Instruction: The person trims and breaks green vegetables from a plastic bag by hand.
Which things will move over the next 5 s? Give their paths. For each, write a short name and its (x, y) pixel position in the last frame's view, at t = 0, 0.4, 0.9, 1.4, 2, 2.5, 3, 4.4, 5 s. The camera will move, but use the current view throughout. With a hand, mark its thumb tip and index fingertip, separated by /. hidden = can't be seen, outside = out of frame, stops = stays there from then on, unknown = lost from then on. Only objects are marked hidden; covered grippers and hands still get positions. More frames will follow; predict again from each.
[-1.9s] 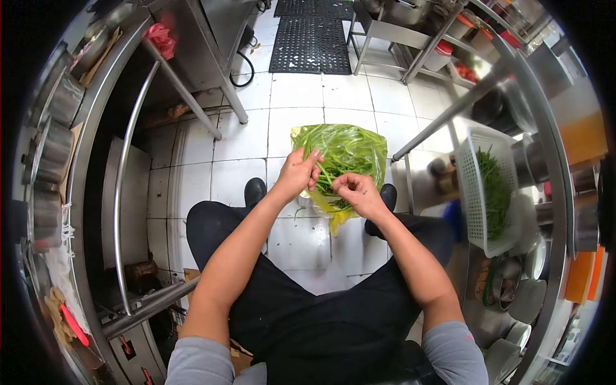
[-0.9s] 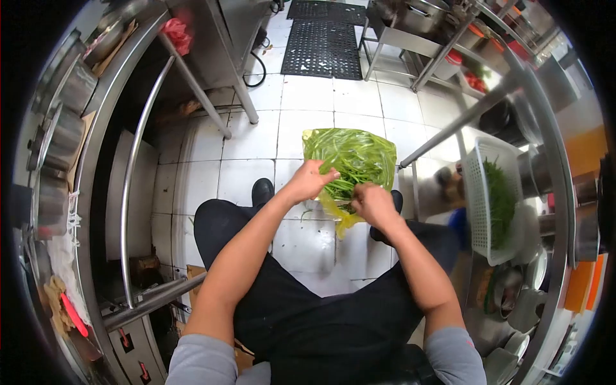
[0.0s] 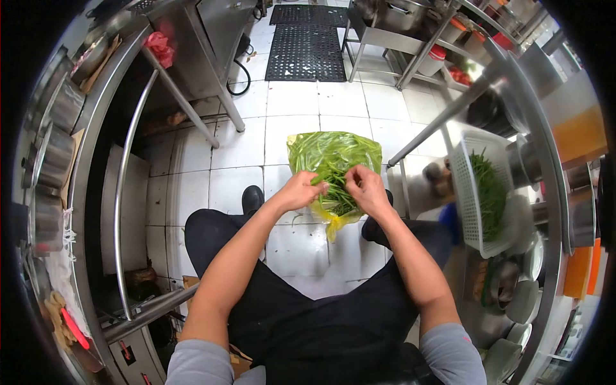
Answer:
bunch of green beans: (317, 180) (314, 178) (314, 172) (333, 192) (318, 182) (310, 169) (321, 183) (313, 172) (330, 183)
left hand: (330, 186)/(323, 195) (324, 174)/(320, 181) (323, 171)/(319, 175) (341, 198)/(339, 190) (329, 173)/(327, 184) (320, 160)/(320, 170) (335, 186)/(333, 185) (321, 166)/(322, 175) (329, 192)/(330, 182)
right hand: (349, 180)/(350, 177) (332, 198)/(331, 196) (355, 213)/(361, 212) (355, 191)/(359, 192) (337, 197)/(334, 198) (339, 204)/(347, 200) (347, 189)/(347, 187) (338, 197)/(340, 192) (345, 191)/(349, 192)

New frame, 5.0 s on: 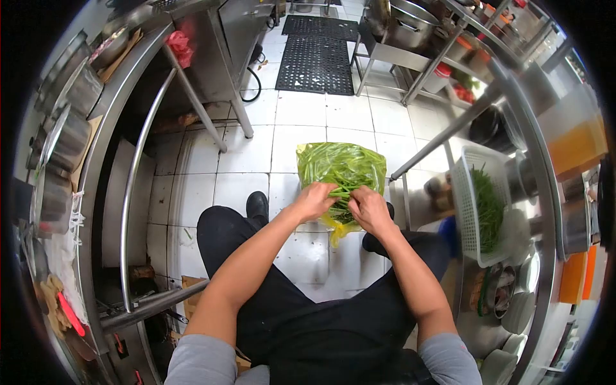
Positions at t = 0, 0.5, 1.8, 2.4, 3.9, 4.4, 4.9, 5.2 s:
bunch of green beans: (337, 192) (326, 184) (316, 172) (323, 186) (313, 172) (330, 198) (317, 181) (318, 181)
left hand: (335, 199)/(337, 191) (335, 181)/(334, 186) (331, 171)/(326, 176) (329, 188)/(328, 189) (326, 171)/(326, 174) (325, 204)/(326, 199) (331, 178)/(331, 187) (331, 177)/(332, 184)
right hand: (351, 199)/(355, 200) (343, 206)/(340, 200) (333, 218)/(338, 218) (335, 212)/(339, 211) (327, 211)/(332, 213) (337, 203)/(343, 206) (344, 202)/(341, 199) (335, 206)/(332, 208)

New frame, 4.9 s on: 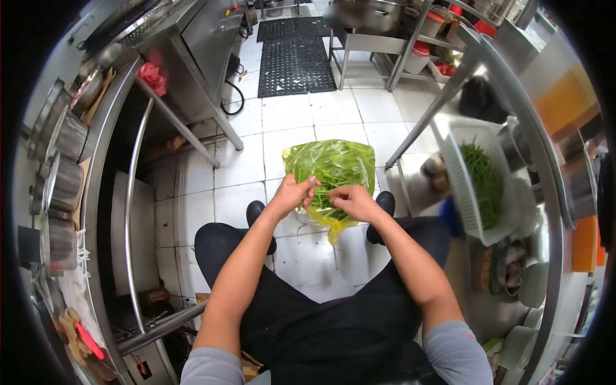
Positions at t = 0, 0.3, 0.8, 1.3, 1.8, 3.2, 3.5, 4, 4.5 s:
bunch of green beans: (302, 184) (303, 183) (288, 168) (322, 195) (309, 180) (322, 181) (316, 182) (297, 178) (283, 168)
left hand: (315, 178)/(317, 187) (315, 177)/(318, 184) (297, 160)/(300, 167) (325, 202)/(325, 196) (319, 179)/(316, 187) (330, 185)/(325, 181) (330, 185)/(327, 195) (312, 173)/(314, 183) (296, 159)/(302, 167)
right hand: (334, 200)/(330, 197) (325, 205)/(323, 207) (320, 205)/(332, 206) (333, 199)/(339, 200) (341, 203)/(341, 200) (343, 181)/(347, 179) (341, 181)/(346, 180) (334, 200)/(331, 198) (334, 192)/(333, 187)

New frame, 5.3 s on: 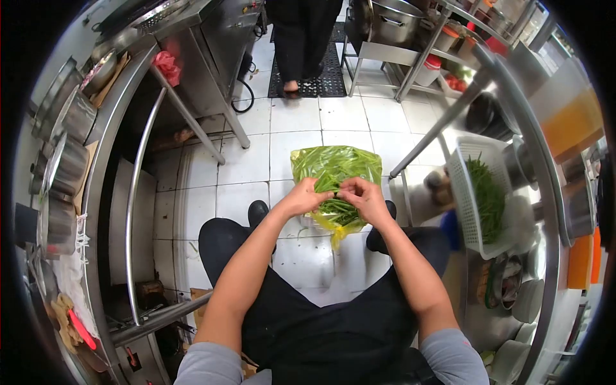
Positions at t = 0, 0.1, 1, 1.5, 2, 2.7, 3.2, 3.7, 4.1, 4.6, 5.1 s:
bunch of green beans: (322, 187) (317, 184) (314, 180) (303, 168) (319, 183) (324, 189) (310, 180) (300, 169) (304, 173) (329, 189) (323, 187)
left hand: (332, 193)/(330, 195) (329, 189)/(326, 193) (323, 184)/(323, 183) (313, 169)/(313, 164) (326, 188)/(325, 183) (328, 195)/(325, 189) (324, 179)/(320, 187) (315, 168)/(314, 176) (316, 171)/(315, 177) (339, 199)/(337, 200) (336, 195)/(331, 200)
right hand: (342, 192)/(343, 187) (345, 192)/(346, 189) (344, 199)/(344, 195) (346, 188)/(347, 189) (337, 202)/(338, 198) (346, 194)/(348, 193) (338, 200)/(335, 195) (344, 194)/(346, 191) (335, 205)/(336, 201) (347, 191)/(349, 189) (361, 179)/(362, 181)

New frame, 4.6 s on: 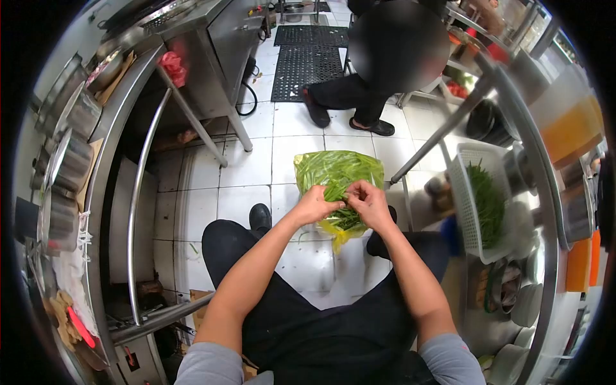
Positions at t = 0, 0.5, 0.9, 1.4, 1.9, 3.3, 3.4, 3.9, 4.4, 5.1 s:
bunch of green beans: (332, 193) (326, 191) (306, 177) (298, 171) (322, 186) (304, 173) (304, 173) (333, 197) (332, 189) (311, 178)
left hand: (342, 203)/(339, 204) (339, 199)/(334, 204) (320, 173)/(321, 181) (311, 166)/(313, 175) (336, 192)/(333, 190) (318, 172)/(318, 180) (316, 168)/(317, 176) (337, 204)/(333, 196) (334, 195)/(337, 187) (328, 174)/(329, 179)
right hand: (350, 195)/(351, 193) (364, 183)/(365, 185) (332, 211)/(328, 211) (340, 204)/(347, 201) (352, 193)/(354, 189) (346, 203)/(353, 205) (348, 207)/(352, 206) (349, 205)/(351, 202) (357, 191)/(359, 191) (337, 204)/(335, 204)

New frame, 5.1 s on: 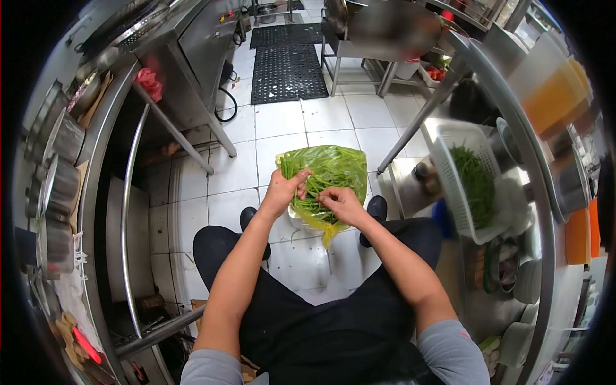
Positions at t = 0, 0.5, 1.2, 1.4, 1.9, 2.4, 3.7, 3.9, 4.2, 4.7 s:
bunch of green beans: (291, 176) (281, 170) (314, 193) (317, 193) (322, 194) (302, 184) (307, 186) (314, 191) (315, 196) (291, 180)
left hand: (307, 171)/(309, 176) (293, 163)/(297, 170) (319, 199)/(318, 193) (319, 204)/(320, 198) (317, 201)/(322, 191) (311, 183)/(310, 186) (319, 195)/(316, 193) (322, 204)/(321, 201) (313, 205)/(311, 198) (305, 176)/(305, 182)
right hand: (322, 199)/(319, 199) (329, 209)/(330, 208) (329, 206)/(332, 204) (332, 197)/(334, 197) (333, 193)/(337, 195) (327, 197)/(325, 199) (330, 197)/(329, 192) (329, 194)/(328, 193) (332, 196)/(334, 194) (320, 203)/(317, 200)

